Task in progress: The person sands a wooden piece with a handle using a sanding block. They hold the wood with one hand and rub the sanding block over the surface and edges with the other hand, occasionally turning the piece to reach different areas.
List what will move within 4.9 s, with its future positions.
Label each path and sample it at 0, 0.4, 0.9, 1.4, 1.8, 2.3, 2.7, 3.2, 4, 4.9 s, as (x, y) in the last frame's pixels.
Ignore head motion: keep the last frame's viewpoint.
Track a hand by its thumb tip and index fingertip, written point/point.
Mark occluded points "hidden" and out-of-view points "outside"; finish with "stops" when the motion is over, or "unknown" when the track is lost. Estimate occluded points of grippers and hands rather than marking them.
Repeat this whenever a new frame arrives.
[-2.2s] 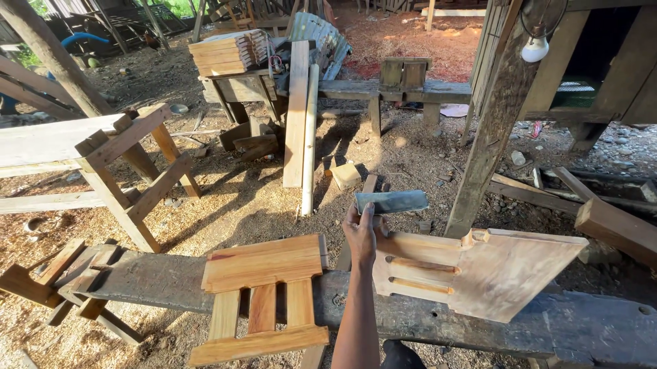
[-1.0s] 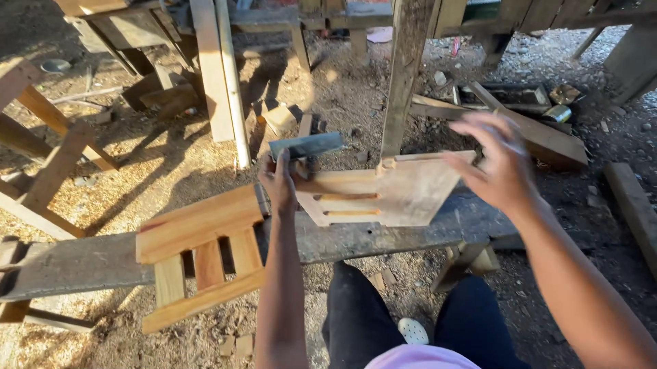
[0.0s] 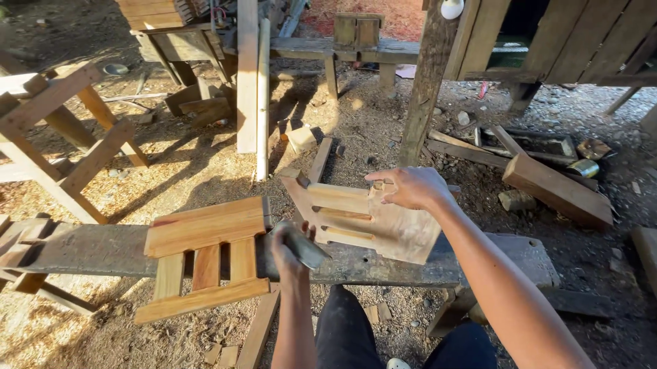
gray-green sanding block: (301, 247) (346, 206) (348, 206) (308, 207) (299, 203) (321, 197) (321, 196) (356, 210) (346, 203) (344, 209)
left hand: (281, 227)/(289, 220) (352, 208)/(351, 192) (356, 219)/(355, 193) (320, 204)/(326, 193) (303, 201)/(308, 182) (334, 198)/(337, 189) (330, 201)/(335, 181) (351, 211)/(353, 190) (337, 194)/(346, 188) (342, 212)/(350, 190)
right hand: (380, 206)/(368, 178) (379, 206)/(381, 185) (377, 204)/(379, 189) (376, 208)/(377, 186) (375, 208)/(382, 189) (378, 207)/(384, 189) (385, 203)/(386, 190) (386, 202)/(382, 182) stops

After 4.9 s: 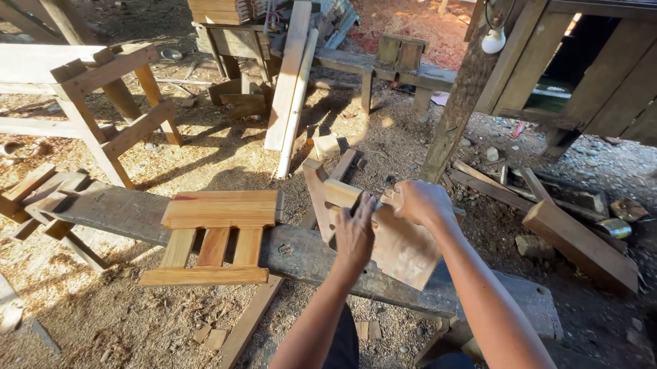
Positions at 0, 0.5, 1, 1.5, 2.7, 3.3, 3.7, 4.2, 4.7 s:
gray-green sanding block: (357, 211) (348, 204) (337, 232) (341, 238) (338, 223) (313, 229) (340, 236) (341, 234) (333, 226)
pale slatted wooden chair piece: (380, 231) (378, 228) (375, 227) (375, 227) (379, 224) (369, 225) (371, 219) (376, 222) (371, 226)
left hand: (355, 214)/(366, 194) (341, 202)/(352, 183) (344, 239)/(354, 208) (347, 237)/(360, 195) (338, 238)/(341, 213) (324, 238)/(325, 217) (345, 239)/(353, 225) (346, 234)/(352, 225) (334, 235)/(336, 228)
right hand: (395, 217)/(398, 189) (400, 212)/(399, 200) (395, 218)/(400, 200) (396, 219)/(395, 192) (391, 215)/(401, 196) (391, 213)/(397, 203) (391, 216)/(400, 202) (389, 214)/(399, 197) (386, 217)/(393, 191)

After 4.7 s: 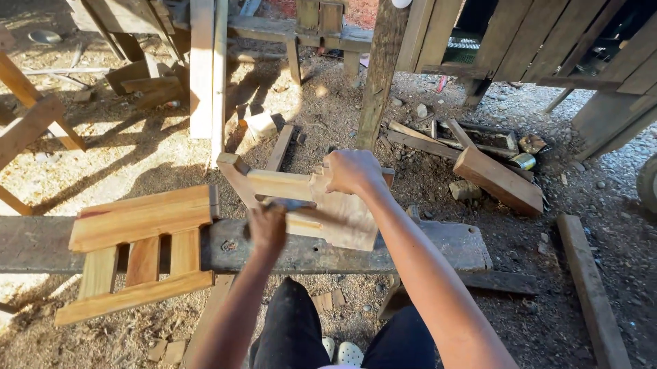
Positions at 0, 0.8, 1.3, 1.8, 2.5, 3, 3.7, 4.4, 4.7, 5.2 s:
gray-green sanding block: (279, 208) (283, 203) (253, 214) (286, 208) (267, 214) (264, 212) (293, 212) (313, 210) (281, 203) (314, 218)
left hand: (281, 216)/(283, 209) (283, 216)/(283, 209) (273, 213)/(274, 201) (283, 221)/(288, 207) (276, 222)/(290, 198) (269, 230)/(277, 195) (293, 212)/(295, 203) (309, 213)/(309, 198) (289, 215)/(286, 196) (313, 232)/(304, 207)

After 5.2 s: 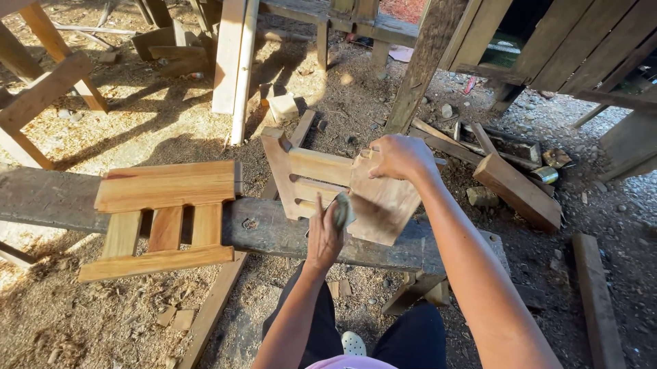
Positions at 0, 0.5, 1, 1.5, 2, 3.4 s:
gray-green sanding block: (340, 212) (312, 230) (313, 235) (314, 234) (326, 209) (313, 198)
left hand: (336, 225)/(333, 200) (313, 224)/(317, 206) (312, 228)/(327, 209) (316, 224)/(324, 214) (328, 216)/(331, 193) (306, 202)/(320, 193)
right hand: (371, 180)/(371, 148) (366, 181)/(369, 148) (365, 182)/(369, 147) (364, 182)/(367, 147) (365, 183)/(369, 149) (366, 188)/(375, 165)

